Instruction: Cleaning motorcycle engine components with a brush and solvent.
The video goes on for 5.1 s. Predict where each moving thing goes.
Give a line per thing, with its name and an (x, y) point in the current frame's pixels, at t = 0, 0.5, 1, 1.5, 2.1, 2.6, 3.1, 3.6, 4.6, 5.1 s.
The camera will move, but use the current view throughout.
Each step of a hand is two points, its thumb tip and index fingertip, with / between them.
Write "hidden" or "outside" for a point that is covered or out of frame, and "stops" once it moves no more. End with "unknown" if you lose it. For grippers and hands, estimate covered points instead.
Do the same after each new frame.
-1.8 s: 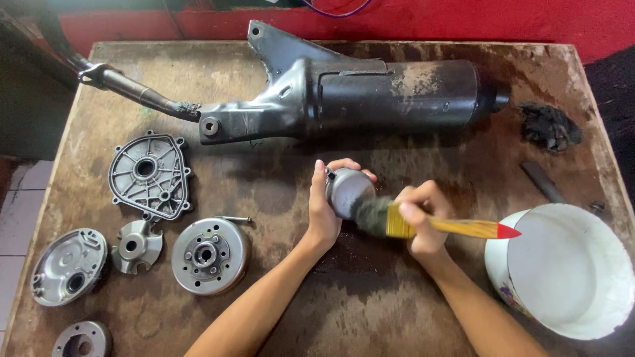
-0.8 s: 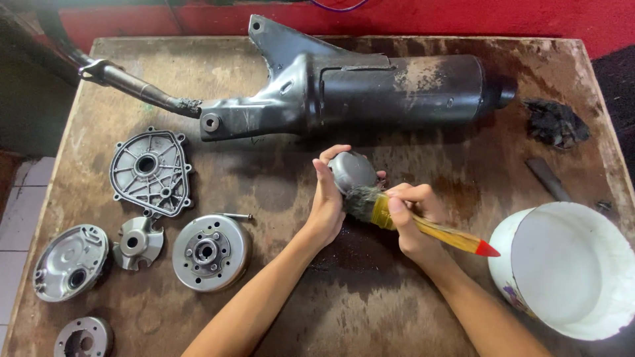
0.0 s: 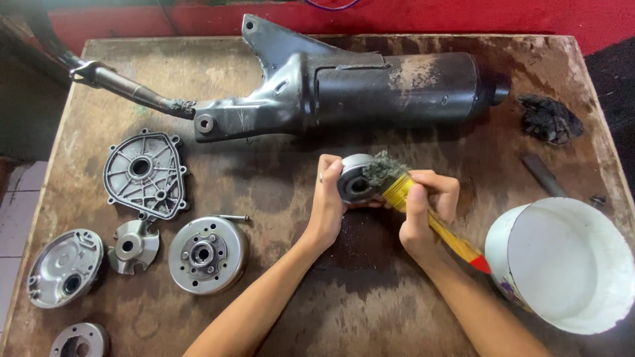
yellow paintbrush with red tip: (427, 213) (410, 222) (407, 225) (419, 223) (428, 223) (418, 233) (409, 231) (416, 222) (422, 223) (426, 226)
small cylindrical metal starter motor: (358, 179) (361, 184) (362, 181) (354, 187) (346, 190) (349, 193) (359, 193) (360, 198) (357, 193) (347, 190)
left hand: (330, 161)/(341, 169) (341, 171)/(363, 154) (344, 167)/(366, 151) (340, 167)/(363, 148) (320, 163)/(357, 164) (322, 164)/(357, 162) (335, 166)/(366, 166) (345, 170)/(370, 173) (337, 168)/(364, 165) (320, 166)/(349, 159)
right hand: (412, 189)/(414, 182) (381, 201)/(386, 202) (378, 206)/(381, 196) (407, 194)/(413, 187) (400, 205)/(403, 206) (389, 214)/(395, 211) (397, 201)/(407, 196) (409, 193)/(413, 189) (391, 206)/(396, 198) (400, 201)/(407, 198)

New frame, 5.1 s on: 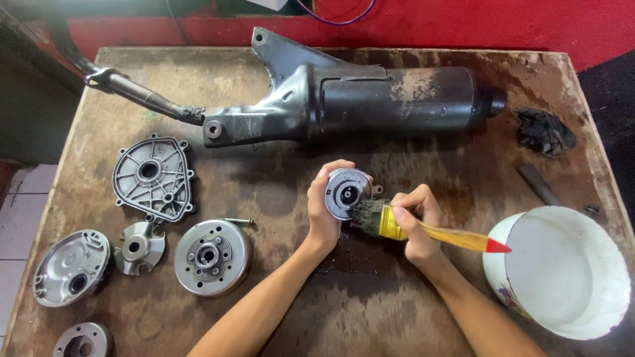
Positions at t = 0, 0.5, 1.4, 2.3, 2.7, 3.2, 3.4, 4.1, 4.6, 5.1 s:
yellow paintbrush with red tip: (425, 230) (424, 226) (420, 236) (412, 222) (412, 218) (418, 216) (416, 221) (414, 232) (415, 227) (421, 222)
small cylindrical metal starter motor: (348, 194) (348, 191) (351, 195) (358, 196) (360, 195) (360, 195) (363, 197) (352, 191) (343, 189) (344, 187)
left hand: (322, 171)/(351, 164) (323, 166)/(353, 163) (323, 168)/(353, 165) (338, 171)/(363, 170) (343, 171)/(366, 172) (344, 170)/(367, 173) (344, 173)/(366, 173) (327, 166)/(355, 163) (316, 165)/(347, 162) (317, 164)/(347, 159)
right hand: (400, 205)/(406, 203) (411, 196)/(418, 195) (393, 216)/(403, 214) (389, 203)/(398, 201) (404, 193)/(409, 188) (408, 192)/(413, 188) (391, 203)/(399, 203) (399, 204)/(406, 203) (399, 198)/(407, 198) (405, 195)/(412, 194)

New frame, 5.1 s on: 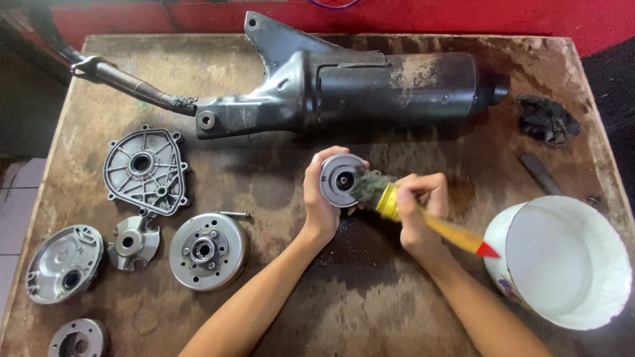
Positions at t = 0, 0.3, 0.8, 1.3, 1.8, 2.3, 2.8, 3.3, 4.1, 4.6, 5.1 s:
yellow paintbrush with red tip: (423, 216) (420, 220) (430, 209) (426, 219) (417, 224) (415, 229) (409, 227) (417, 210) (432, 203) (422, 230) (595, 243)
small cylindrical metal starter motor: (343, 180) (347, 183) (349, 184) (357, 188) (360, 190) (362, 189) (360, 188) (361, 189) (366, 188) (365, 194) (360, 194)
left hand: (316, 157)/(347, 152) (320, 159)/(351, 156) (323, 161)/(354, 158) (333, 163)/(359, 161) (341, 167)/(365, 165) (342, 164)/(366, 164) (340, 164)/(363, 165) (344, 162)/(367, 165) (351, 164)/(371, 165) (348, 167)/(368, 167) (343, 166)/(364, 166)
right hand: (406, 189)/(413, 187) (407, 191)/(416, 191) (419, 182)/(424, 181) (396, 202)/(404, 200) (387, 209)/(396, 204) (391, 208)/(400, 203) (402, 197)/(411, 193) (409, 185)/(414, 181) (420, 175)/(423, 173) (392, 197)/(401, 195) (561, 226)/(577, 227)

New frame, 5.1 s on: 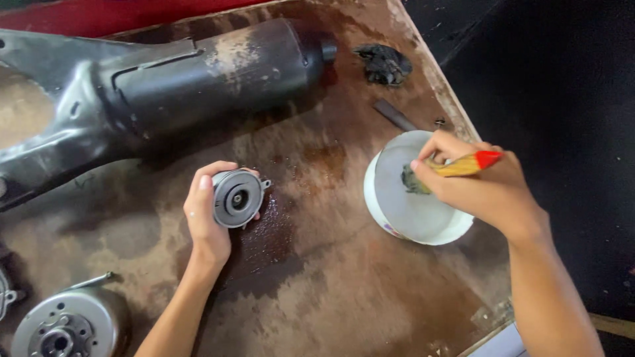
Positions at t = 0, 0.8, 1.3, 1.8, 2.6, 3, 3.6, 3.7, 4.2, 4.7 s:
yellow paintbrush with red tip: (444, 171) (331, 224) (280, 188) (279, 211) (286, 219) (303, 225) (296, 234) (300, 208) (283, 227) (282, 212)
small cylindrical metal starter motor: (238, 198) (245, 197) (231, 195) (232, 195) (226, 193) (224, 195) (229, 196) (228, 191) (234, 193) (232, 198)
left hand: (204, 177)/(233, 167) (208, 175)/(237, 165) (192, 174)/(229, 164) (194, 180)/(226, 166) (185, 175)/(220, 163) (182, 179)/(216, 166) (184, 179)/(218, 164) (188, 174)/(221, 162) (196, 178)/(226, 164) (194, 179)/(225, 168)
right hand: (418, 165)/(430, 161) (272, 211)/(283, 196) (229, 179)/(240, 173) (231, 198)/(240, 189) (243, 198)/(252, 186) (259, 215)/(267, 206) (251, 217)/(258, 210) (256, 192)/(266, 188) (232, 219)/(237, 208) (233, 195)/(240, 182)

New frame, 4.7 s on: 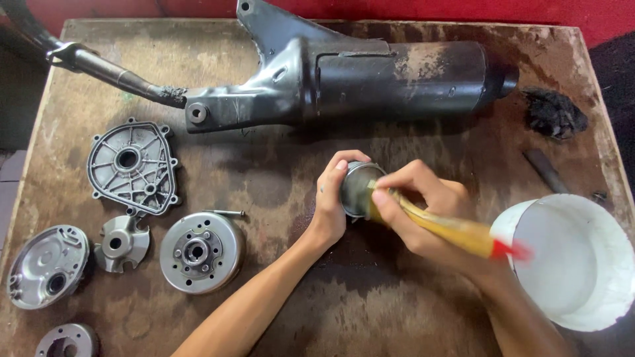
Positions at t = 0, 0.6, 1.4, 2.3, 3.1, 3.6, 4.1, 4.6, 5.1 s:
yellow paintbrush with red tip: (425, 219) (427, 224) (432, 221) (422, 232) (428, 230) (433, 227) (434, 221) (427, 227) (423, 234)
left hand: (341, 161)/(365, 160) (346, 161)/(369, 161) (343, 159)/(367, 159) (332, 158)/(360, 156) (325, 156)/(353, 153) (328, 155)/(356, 154) (329, 157)/(357, 153) (329, 159)/(356, 155) (344, 163)/(367, 161)
right hand: (384, 188)/(391, 178) (386, 194)/(391, 183) (399, 184)/(410, 174) (385, 201)/(390, 190) (390, 197)/(400, 192) (397, 188)/(405, 185) (392, 190)/(400, 188) (383, 202)/(389, 196) (377, 206)/(383, 198)

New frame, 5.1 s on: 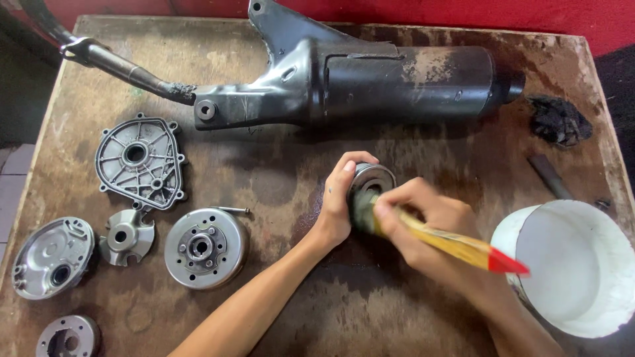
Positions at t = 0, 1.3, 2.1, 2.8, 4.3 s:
yellow paintbrush with red tip: (427, 234) (430, 226) (430, 225) (424, 236) (440, 222)
small cylindrical metal starter motor: (371, 188) (371, 192) (368, 190) (372, 191) (358, 183)
left hand: (350, 163)/(372, 162) (349, 165)/(373, 166) (350, 164)/(373, 166) (350, 165)/(372, 165) (330, 158)/(360, 157)
right hand: (382, 206)/(388, 198) (393, 197)/(401, 186) (391, 193)/(403, 178) (382, 211)/(391, 192) (399, 192)/(408, 185)

